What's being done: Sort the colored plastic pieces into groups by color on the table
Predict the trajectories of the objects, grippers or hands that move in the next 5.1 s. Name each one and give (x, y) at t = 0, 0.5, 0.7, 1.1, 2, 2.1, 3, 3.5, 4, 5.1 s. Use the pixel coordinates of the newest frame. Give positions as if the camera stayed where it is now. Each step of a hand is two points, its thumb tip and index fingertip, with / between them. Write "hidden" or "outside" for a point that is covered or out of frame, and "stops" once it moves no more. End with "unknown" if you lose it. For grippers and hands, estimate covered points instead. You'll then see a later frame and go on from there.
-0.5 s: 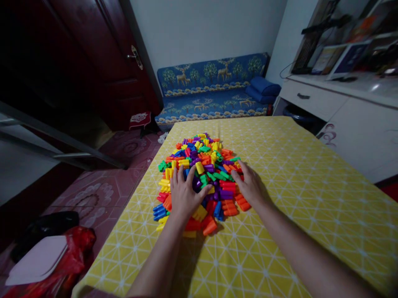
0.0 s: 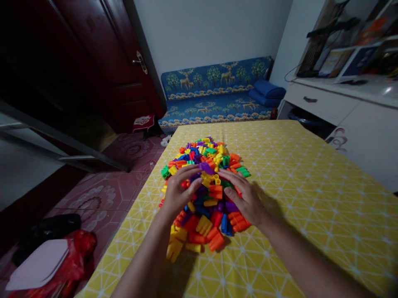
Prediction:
pile of multicolored plastic pieces: (202, 190) (204, 191) (205, 191) (205, 192) (204, 192) (205, 194) (204, 199) (206, 196) (203, 189) (200, 189)
left hand: (199, 177)/(199, 169) (190, 162)/(184, 157) (196, 164)/(190, 157) (206, 199)/(208, 178) (196, 199)/(190, 174) (205, 188)/(200, 165) (202, 144)/(197, 142) (213, 154)/(213, 146) (212, 229)/(215, 204) (246, 216)/(239, 197)
right hand: (225, 185)/(220, 172) (224, 158)/(228, 151) (215, 157)/(218, 149) (219, 198)/(214, 178) (228, 197)/(231, 171) (219, 186)/(221, 163) (216, 145)/(222, 139) (212, 150)/(209, 144) (239, 185)/(241, 169) (250, 183)/(244, 177)

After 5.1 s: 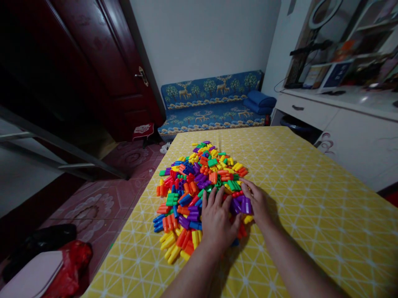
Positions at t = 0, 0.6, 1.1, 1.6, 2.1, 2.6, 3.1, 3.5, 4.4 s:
yellow plastic piece: hidden hidden hidden hidden hidden hidden hidden (205, 157) (256, 173)
left hand: (241, 214)/(234, 197) (237, 209)/(232, 194) (233, 182)/(226, 181) (208, 174)/(210, 170) (196, 192)/(182, 176) (236, 194)/(230, 178) (234, 193)/(226, 178) (235, 193)/(226, 181) (231, 192)/(226, 182)
right hand: (244, 184)/(239, 179) (246, 183)/(239, 179) (243, 184)/(238, 178) (245, 184)/(240, 178) (245, 184)/(240, 178) (246, 186)/(242, 179) (218, 173)/(219, 163) (208, 159)/(203, 158) (252, 173)/(255, 169)

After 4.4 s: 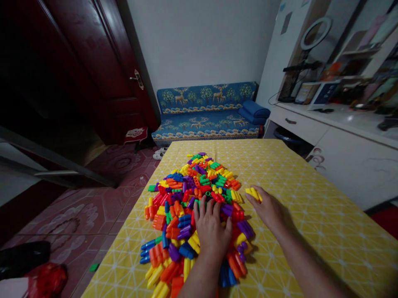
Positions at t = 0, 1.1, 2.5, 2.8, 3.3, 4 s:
yellow plastic piece: (253, 194) (265, 164) stops
small bunch of yellow plastic pieces: hidden hidden hidden (238, 192) (237, 218) hidden
left hand: (227, 216)/(222, 204) (226, 216)/(223, 204) (226, 216)/(222, 204) (226, 216)/(219, 200) (224, 220)/(226, 202) (224, 217)/(230, 210)
right hand: (249, 194)/(252, 188) (264, 175)/(268, 164) (226, 187)/(221, 178) (228, 192)/(229, 188) (230, 204)/(228, 201) unknown

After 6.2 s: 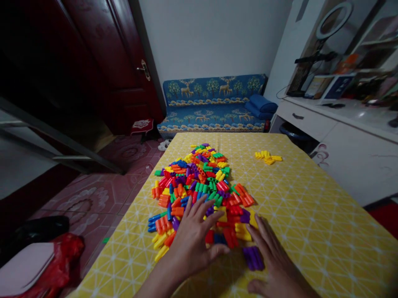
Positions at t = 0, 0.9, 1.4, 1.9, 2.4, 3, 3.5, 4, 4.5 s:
pile of multicolored plastic pieces: (198, 192) (197, 186) (198, 181) stops
orange plastic piece: hidden hidden hidden hidden hidden hidden (218, 201) (225, 202) (225, 206)
left hand: (228, 248)/(224, 212) (204, 198)/(206, 180) (197, 184)/(194, 166) (188, 246)/(183, 223) (206, 199)/(208, 196) (194, 190)/(197, 184) (204, 206)/(210, 191) (196, 194)/(200, 190) (214, 208)/(217, 204)
right hand: (249, 272)/(251, 225) (214, 185)/(214, 171) (213, 183)/(215, 169) (204, 240)/(199, 214) (219, 220)/(220, 197) (217, 211)/(217, 194) (216, 203)/(213, 195) (221, 204)/(223, 199) (224, 209)/(221, 201)

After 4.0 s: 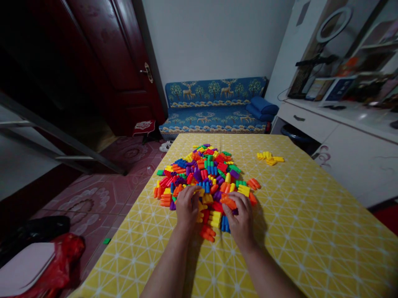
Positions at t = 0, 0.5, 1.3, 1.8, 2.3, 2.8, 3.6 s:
orange plastic piece: (228, 202) (227, 206) (231, 206) (232, 204) (267, 191) (262, 174) (252, 159)
left hand: (199, 193)/(203, 189) (217, 207)/(220, 204) (223, 210)/(223, 202) (225, 210)/(226, 202) (226, 210)/(231, 206) (225, 210)/(231, 207) (226, 211)/(232, 209)
right hand: (224, 203)/(226, 198) (227, 209)/(224, 201) (240, 200)/(238, 192) (228, 205)/(230, 197) (262, 188)/(267, 187) (257, 177)/(261, 178) (264, 160)/(258, 156)

